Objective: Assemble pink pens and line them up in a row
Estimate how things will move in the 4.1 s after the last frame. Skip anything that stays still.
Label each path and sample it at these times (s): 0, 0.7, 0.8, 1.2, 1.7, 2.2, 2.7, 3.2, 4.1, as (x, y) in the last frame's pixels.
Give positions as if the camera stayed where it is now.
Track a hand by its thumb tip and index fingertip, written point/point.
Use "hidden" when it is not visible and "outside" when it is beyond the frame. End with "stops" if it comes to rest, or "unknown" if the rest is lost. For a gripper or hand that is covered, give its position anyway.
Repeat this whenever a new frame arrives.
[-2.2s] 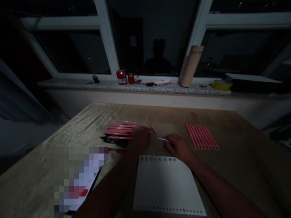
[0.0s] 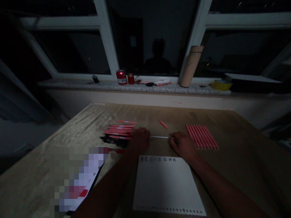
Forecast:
left hand: (149, 137)/(149, 137) (153, 140)/(155, 139) stops
right hand: (172, 139)/(172, 140) (169, 141)/(165, 138) (167, 142)/(162, 136) (165, 142)/(164, 137) (166, 144)/(163, 141) (169, 143)/(165, 141) (172, 143)/(168, 140) (173, 143)/(168, 139) (171, 127)/(170, 126)

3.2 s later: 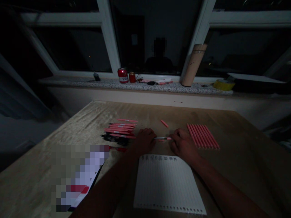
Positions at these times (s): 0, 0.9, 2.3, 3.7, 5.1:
pink pen front barrel: (165, 124) (164, 123) (159, 132) stops
left hand: (156, 141)/(156, 139) (155, 140)/(156, 138) (154, 140)/(162, 132) (151, 137)/(153, 136) (159, 141)/(163, 136)
right hand: (174, 142)/(169, 138) (172, 127)/(171, 125) (172, 143)/(170, 142) (165, 145)/(165, 144) (168, 143)/(166, 142)

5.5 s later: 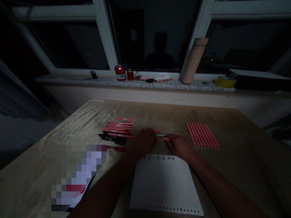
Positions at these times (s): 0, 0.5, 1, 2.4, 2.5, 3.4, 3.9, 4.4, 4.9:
pink pen rear barrel: (166, 139) (166, 139) (165, 140) (163, 141) (163, 141) (172, 133) (168, 136) stops
left hand: (158, 140)/(159, 136) (157, 140)/(158, 137) (160, 143)/(162, 142) (160, 142)/(164, 139) (160, 142)/(164, 139) (152, 135)/(152, 133) (153, 136)/(153, 133) (154, 137)/(158, 132) (153, 134)/(155, 133)
right hand: (166, 141)/(165, 141) (166, 141)/(164, 141) (164, 142)/(162, 142) (162, 143)/(160, 140) (162, 143)/(160, 141) (169, 134)/(169, 136) (167, 137)/(168, 138) (166, 138)/(166, 138) (167, 136)/(168, 137)

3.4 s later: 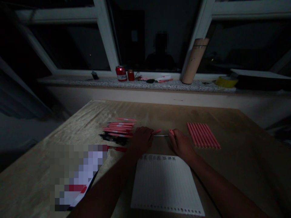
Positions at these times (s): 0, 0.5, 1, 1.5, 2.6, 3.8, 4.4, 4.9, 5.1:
pink pen front barrel: (156, 132) (156, 132) (156, 132) (156, 132) (155, 130) (157, 131) (161, 136) stops
pink pen rear barrel: (172, 133) (168, 136) (167, 137) (168, 135) (170, 134) hidden (169, 138) stops
left hand: (153, 135)/(153, 133) (153, 136)/(154, 134) (155, 137)/(159, 132) (154, 134)/(156, 133) (153, 134)/(153, 128) (152, 133)/(154, 131) (157, 136)/(157, 135) (157, 137)/(156, 137) (156, 137)/(156, 137)
right hand: (170, 134)/(170, 137) (167, 137)/(168, 138) (166, 138)/(166, 139) (168, 136)/(168, 137) (169, 135)/(168, 135) (169, 137)/(167, 135) (168, 139)/(168, 139) stops

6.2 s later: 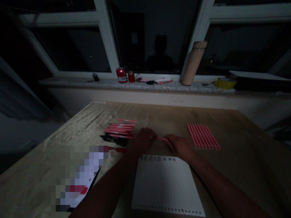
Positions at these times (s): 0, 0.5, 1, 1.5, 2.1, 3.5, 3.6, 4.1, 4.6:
pink pen rear barrel: (166, 140) (168, 139) (166, 140) (167, 140) (175, 136) (168, 139) (168, 140) (166, 140) (166, 140)
right hand: (166, 142)/(166, 142) (167, 141)/(166, 139) (166, 142)/(165, 142) (167, 142)/(165, 141) (182, 127)/(173, 130) (167, 142)/(164, 140) (167, 142)/(164, 141) (166, 143)/(162, 140) (166, 143)/(162, 140)

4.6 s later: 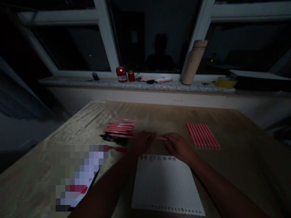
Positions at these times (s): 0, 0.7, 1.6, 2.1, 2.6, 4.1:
pink pen front barrel: (159, 138) (159, 137) (154, 134) stops
pink pen rear barrel: (165, 139) (167, 139) (170, 139) (172, 138) (171, 140) hidden
left hand: (156, 135)/(152, 142) (157, 137)/(155, 140) (149, 130)/(145, 141) (153, 132)/(149, 134) (153, 138)/(153, 137) (157, 139)/(158, 135)

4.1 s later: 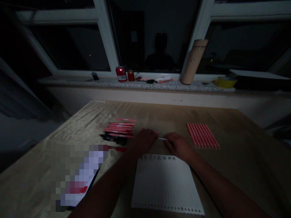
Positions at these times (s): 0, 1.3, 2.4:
left hand: (156, 138)/(158, 135) (151, 133)/(150, 133) (154, 136)/(155, 135)

